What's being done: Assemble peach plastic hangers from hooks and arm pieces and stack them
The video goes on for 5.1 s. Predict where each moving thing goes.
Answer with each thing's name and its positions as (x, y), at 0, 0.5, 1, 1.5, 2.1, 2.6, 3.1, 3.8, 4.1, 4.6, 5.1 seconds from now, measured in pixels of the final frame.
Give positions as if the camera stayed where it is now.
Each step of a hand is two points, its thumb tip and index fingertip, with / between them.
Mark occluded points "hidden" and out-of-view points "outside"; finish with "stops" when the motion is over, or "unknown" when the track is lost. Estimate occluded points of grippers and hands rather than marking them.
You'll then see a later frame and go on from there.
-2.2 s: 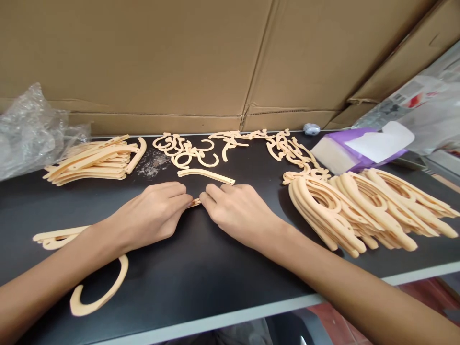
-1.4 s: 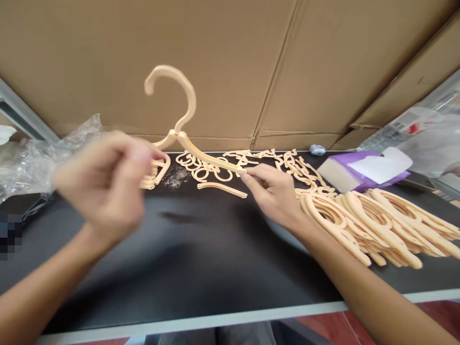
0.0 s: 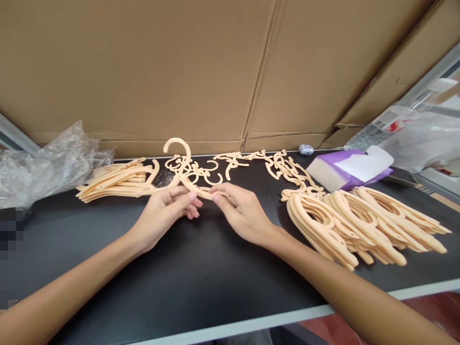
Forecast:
peach folding hanger: (183, 180) (194, 169) (191, 194) (198, 214) (196, 233) (245, 248) (280, 254) (326, 221) (326, 221) (319, 223) (319, 223)
peach hanger arm piece: (214, 190) (214, 190) (214, 190) (214, 190) (214, 190) (214, 190) (214, 190) (214, 190) (214, 190) (212, 191) (199, 195)
left hand: (200, 193)/(201, 195) (168, 168)/(162, 178) (174, 171)/(170, 174) (206, 210)/(210, 193) (195, 198)/(199, 184) (193, 197)/(194, 187) (194, 202)/(197, 191) (196, 203)/(198, 193) (196, 204)/(200, 194) (194, 203)/(199, 196) (186, 198)/(191, 191)
right hand: (215, 196)/(207, 196) (225, 184)/(220, 186) (228, 196)/(219, 203) (209, 223)/(213, 231) (202, 256)/(199, 235) (242, 269)/(242, 236) (274, 262)/(281, 239) (317, 220)/(328, 212) (319, 223)/(330, 218) (233, 212)/(234, 210) (224, 202)/(213, 201)

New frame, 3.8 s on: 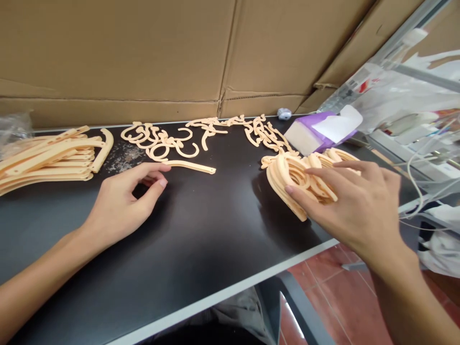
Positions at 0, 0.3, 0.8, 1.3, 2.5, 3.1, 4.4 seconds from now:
peach hanger arm piece: (188, 165) (188, 165) (185, 166) (169, 173) (141, 186) (141, 187) (147, 202)
peach hanger hook: (188, 153) (188, 153) (188, 153) (188, 153) (185, 151) (204, 168) (192, 159)
left hand: (167, 183)/(169, 170) (167, 183)/(171, 172) (165, 183)/(171, 174) (153, 178)/(159, 169) (163, 187)/(171, 186) (156, 190)/(168, 186) (164, 197)/(167, 197)
right hand: (295, 185)/(305, 176) (297, 188)/(305, 182) (212, 188)/(213, 185) (201, 177)/(188, 178) (189, 178)/(182, 162) (207, 175)/(193, 176) (197, 168)/(203, 168)

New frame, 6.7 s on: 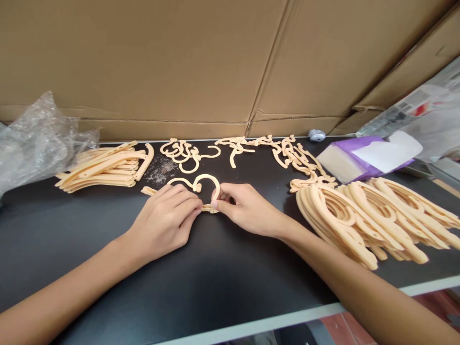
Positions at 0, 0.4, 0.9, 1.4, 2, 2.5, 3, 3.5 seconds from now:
peach hanger arm piece: (178, 200) (178, 200) (177, 199) (177, 199) (175, 200) (174, 203) (167, 199) (142, 181)
peach hanger hook: (210, 184) (211, 179) (210, 179) (208, 182) (207, 186) (218, 181) (215, 172) (181, 140)
left hand: (197, 209)/(200, 211) (198, 208)/(200, 210) (198, 209)/(201, 212) (198, 209)/(201, 214) (198, 208)/(199, 213) (196, 205)/(198, 209) (190, 201)/(207, 188) (171, 175)/(179, 162)
right hand: (213, 203)/(216, 208) (210, 201)/(213, 207) (210, 201)/(211, 208) (210, 202)/(212, 211) (209, 204)/(213, 212) (218, 191)/(219, 199) (253, 151)/(241, 145) (207, 197)/(197, 194)

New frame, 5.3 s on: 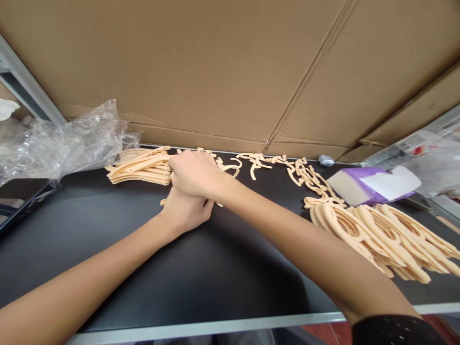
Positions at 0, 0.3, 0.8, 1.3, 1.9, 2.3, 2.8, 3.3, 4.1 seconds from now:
peach hanger arm piece: (183, 198) (184, 199) (182, 197) (188, 183) (197, 187) (201, 188) (205, 189) (208, 192) (209, 197)
peach hanger hook: hidden hidden hidden (222, 159) (225, 166) (229, 181) (223, 193) (221, 178) (230, 185)
peach hanger arm piece: hidden hidden (188, 153) (254, 185) (258, 182) (269, 180) (275, 180) (272, 179) (272, 185)
left hand: (209, 194)/(215, 183) (207, 194)/(210, 191) (209, 192)/(210, 194) (213, 185)/(213, 176) (221, 193)/(223, 188) (222, 196)/(233, 189) (220, 199)/(234, 200) (220, 197)/(235, 195) (227, 202)/(241, 200)
right hand: (183, 173)/(175, 180) (176, 176)/(174, 179) (208, 144)/(199, 150) (280, 176)/(275, 182) (259, 175)/(256, 179) (262, 177)/(258, 180) (262, 180)/(258, 186) (262, 177)/(261, 184) (259, 185)/(257, 192)

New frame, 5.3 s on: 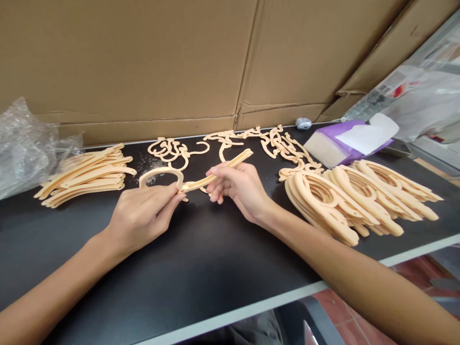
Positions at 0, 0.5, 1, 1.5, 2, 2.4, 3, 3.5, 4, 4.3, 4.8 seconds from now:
peach hanger arm piece: (151, 199) (139, 184) (138, 184) (101, 172) (136, 185) (138, 206) (151, 207) (146, 215) stops
peach hanger hook: (164, 173) (152, 137) (164, 137) (102, 111) (165, 145) (184, 165) stops
peach hanger hook: (195, 187) (195, 187) (195, 187) (195, 187) (198, 160) stops
peach hanger arm piece: (217, 173) (198, 172) (201, 184) (174, 155) (201, 190) (203, 207) (210, 207) (210, 202) stops
left hand: (178, 196)/(187, 194) (163, 175)/(168, 168) (174, 176)/(168, 172) (136, 154)/(139, 152) (166, 175)/(161, 167) (176, 196)/(177, 194) (184, 203)/(179, 208) (195, 217)/(195, 222) (186, 262)/(205, 236) (187, 261)/(204, 238) (184, 259)/(200, 240)
right hand: (209, 170)/(209, 177) (215, 163)/(219, 160) (197, 193)/(203, 189) (186, 222)/(179, 221) (216, 177)/(203, 167) (200, 201)/(204, 197) (198, 217)/(200, 213) (213, 263)/(205, 239) (213, 258)/(210, 244) (230, 151)/(223, 161) (231, 151)/(226, 147)

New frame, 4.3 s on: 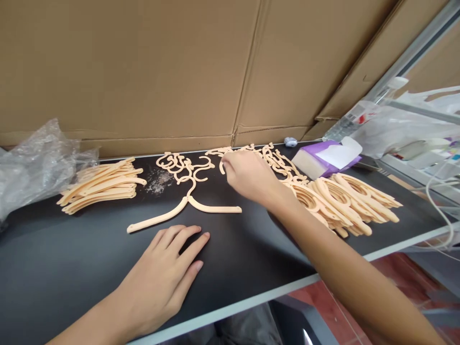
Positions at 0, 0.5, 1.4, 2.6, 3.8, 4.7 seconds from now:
peach hanger arm piece: (158, 219) (158, 219) (115, 220) (108, 222) (108, 223) (99, 230)
peach hanger hook: (191, 174) (191, 174) (132, 197) (126, 191) (121, 198) (118, 204)
peach hanger arm piece: (213, 209) (213, 209) (180, 217) (174, 215) stops
small peach hanger end clip: hidden (238, 156) (195, 157) (211, 208) (213, 214) (210, 208)
left hand: (194, 260)/(209, 240) (191, 259)/(205, 241) (198, 219)/(199, 223) (191, 215)/(193, 220) (192, 213)/(195, 221) (191, 214)/(194, 216)
right hand: (230, 165)/(224, 172) (230, 164)/(226, 161) (202, 154)/(202, 162) (209, 208)/(219, 215) (208, 213)/(219, 220) (208, 206)/(213, 212)

